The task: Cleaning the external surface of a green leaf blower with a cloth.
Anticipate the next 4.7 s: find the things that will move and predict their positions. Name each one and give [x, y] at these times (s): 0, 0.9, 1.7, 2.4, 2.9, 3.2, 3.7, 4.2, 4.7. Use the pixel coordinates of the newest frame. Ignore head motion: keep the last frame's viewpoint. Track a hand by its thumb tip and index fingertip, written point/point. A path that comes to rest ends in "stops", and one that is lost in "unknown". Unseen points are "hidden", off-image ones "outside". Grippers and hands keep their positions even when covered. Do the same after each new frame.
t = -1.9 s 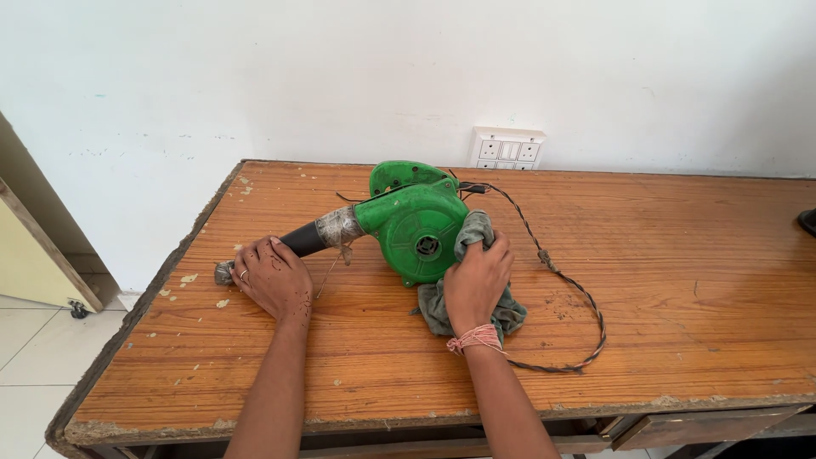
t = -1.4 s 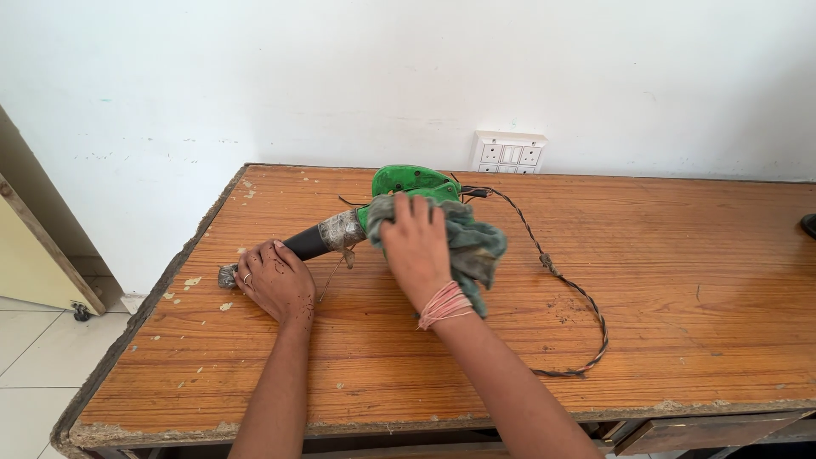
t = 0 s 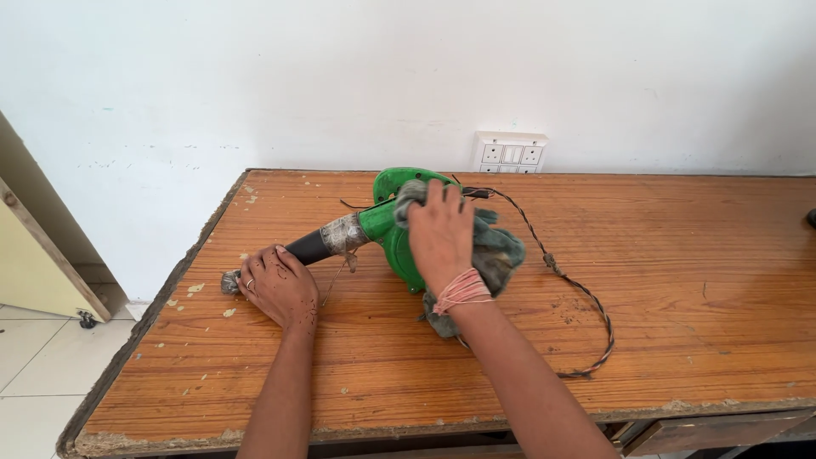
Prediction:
grey-green cleaning cloth: [469, 250] [461, 245] [451, 249] [441, 242] [488, 260] [441, 250] [477, 286] [472, 248] [491, 269]
right hand: [419, 219]/[421, 220] [408, 225]/[410, 225] [397, 241]/[401, 238] [391, 229]/[395, 234] [449, 218]/[449, 221] [392, 237]/[393, 240] [482, 262]/[474, 240] [416, 229]/[415, 230] [467, 231]/[462, 228]

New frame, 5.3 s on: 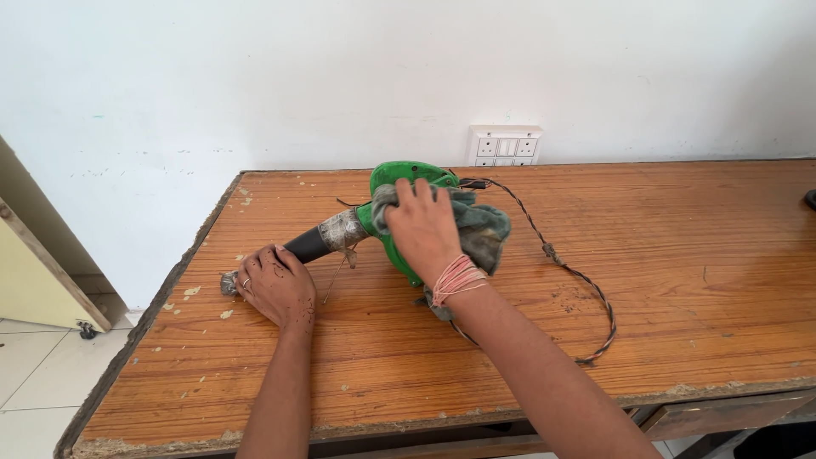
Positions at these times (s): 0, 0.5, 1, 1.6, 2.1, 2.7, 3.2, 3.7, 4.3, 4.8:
grey-green cleaning cloth: [456, 232] [483, 251] [476, 252] [464, 241] [468, 248] [463, 249] [447, 221] [471, 224] stops
right hand: [402, 220]/[404, 222] [447, 214]/[444, 214] [442, 217]/[436, 214] [416, 216]/[412, 215] [456, 225]/[447, 212] [456, 230]/[453, 216] [400, 217]/[404, 220] [427, 199]/[426, 200] [421, 200]/[419, 200] [430, 199]/[429, 199]

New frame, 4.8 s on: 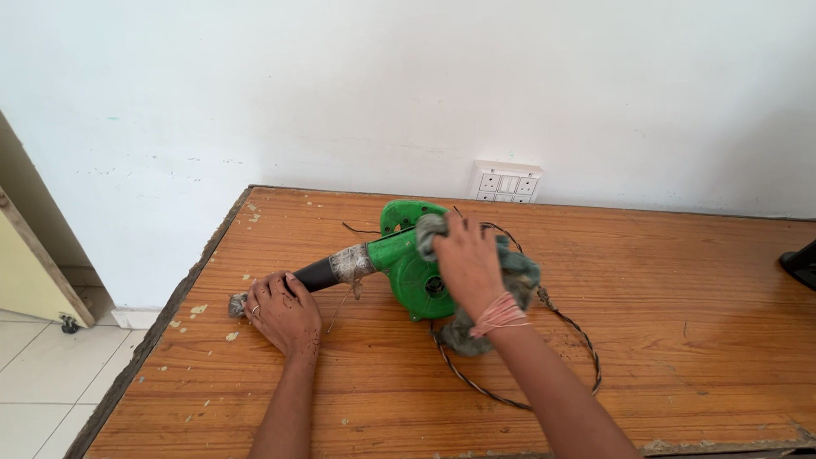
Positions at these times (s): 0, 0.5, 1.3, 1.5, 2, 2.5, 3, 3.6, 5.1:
grey-green cleaning cloth: [482, 280] [485, 288] [476, 282] [488, 306] [484, 297] [484, 330] [482, 309] [443, 269] [467, 279]
right hand: [445, 252]/[443, 251] [464, 257]/[458, 258] [438, 258]/[433, 258] [485, 285]/[480, 272] [474, 272]/[466, 256] [479, 308]/[486, 288] [474, 289]/[477, 268] [392, 268]/[392, 265] [429, 260]/[423, 258]

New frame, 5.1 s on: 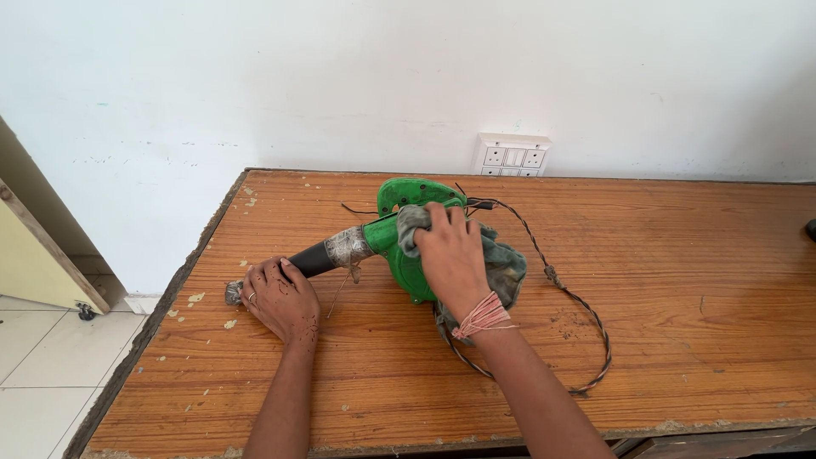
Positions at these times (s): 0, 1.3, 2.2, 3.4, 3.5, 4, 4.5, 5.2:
grey-green cleaning cloth: [469, 263] [497, 323] [473, 259] [466, 264] [471, 271] [485, 310] [477, 283] [477, 276]
right hand: [429, 244]/[422, 242] [496, 297]/[498, 282] [424, 243]/[424, 238] [418, 251]/[416, 250] [437, 251]/[432, 244] [483, 283]/[485, 261] [454, 259]/[449, 246] [444, 252]/[441, 245]

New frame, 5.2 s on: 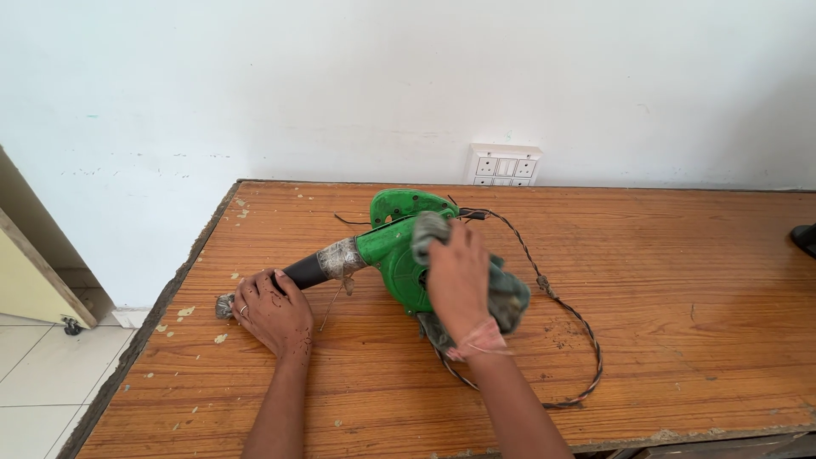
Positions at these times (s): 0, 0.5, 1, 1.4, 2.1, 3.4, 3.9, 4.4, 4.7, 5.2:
grey-green cleaning cloth: [469, 283] [455, 268] [482, 308] [445, 258] [481, 271] [471, 303] [479, 287] [449, 257] [473, 276] [453, 260]
right hand: [437, 259]/[433, 253] [405, 251]/[406, 251] [478, 282]/[474, 272] [389, 254]/[390, 254] [454, 255]/[447, 245] [467, 279]/[473, 256] [459, 269]/[462, 247] [393, 255]/[392, 251] [450, 262]/[445, 243] [405, 251]/[406, 248]

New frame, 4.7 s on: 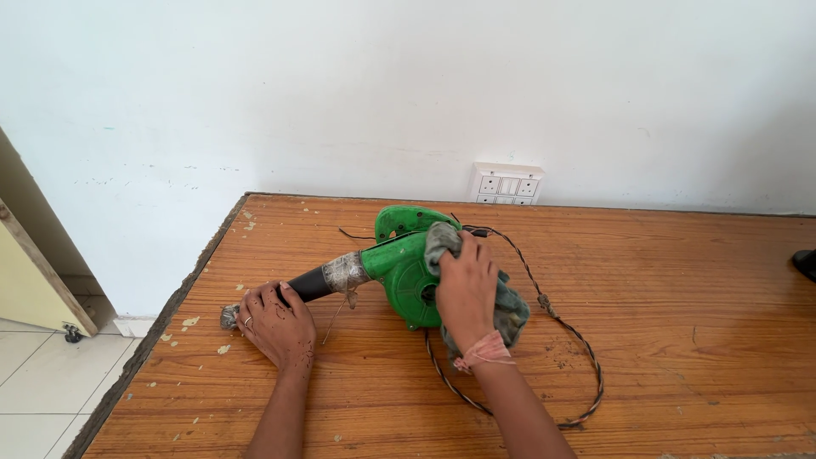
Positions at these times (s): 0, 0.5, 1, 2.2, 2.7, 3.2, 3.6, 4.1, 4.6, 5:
grey-green cleaning cloth: [474, 293] [455, 276] [403, 294] [462, 305] [457, 338] [459, 334] [459, 330] [461, 325] [471, 305] [458, 298]
right hand: [452, 278]/[447, 260] [408, 266]/[408, 264] [342, 285]/[344, 277] [435, 277]/[433, 270] [462, 307]/[478, 288] [460, 306]/[478, 283] [461, 300]/[474, 275] [454, 294]/[466, 268] [440, 278]/[439, 274] [424, 279]/[425, 277]

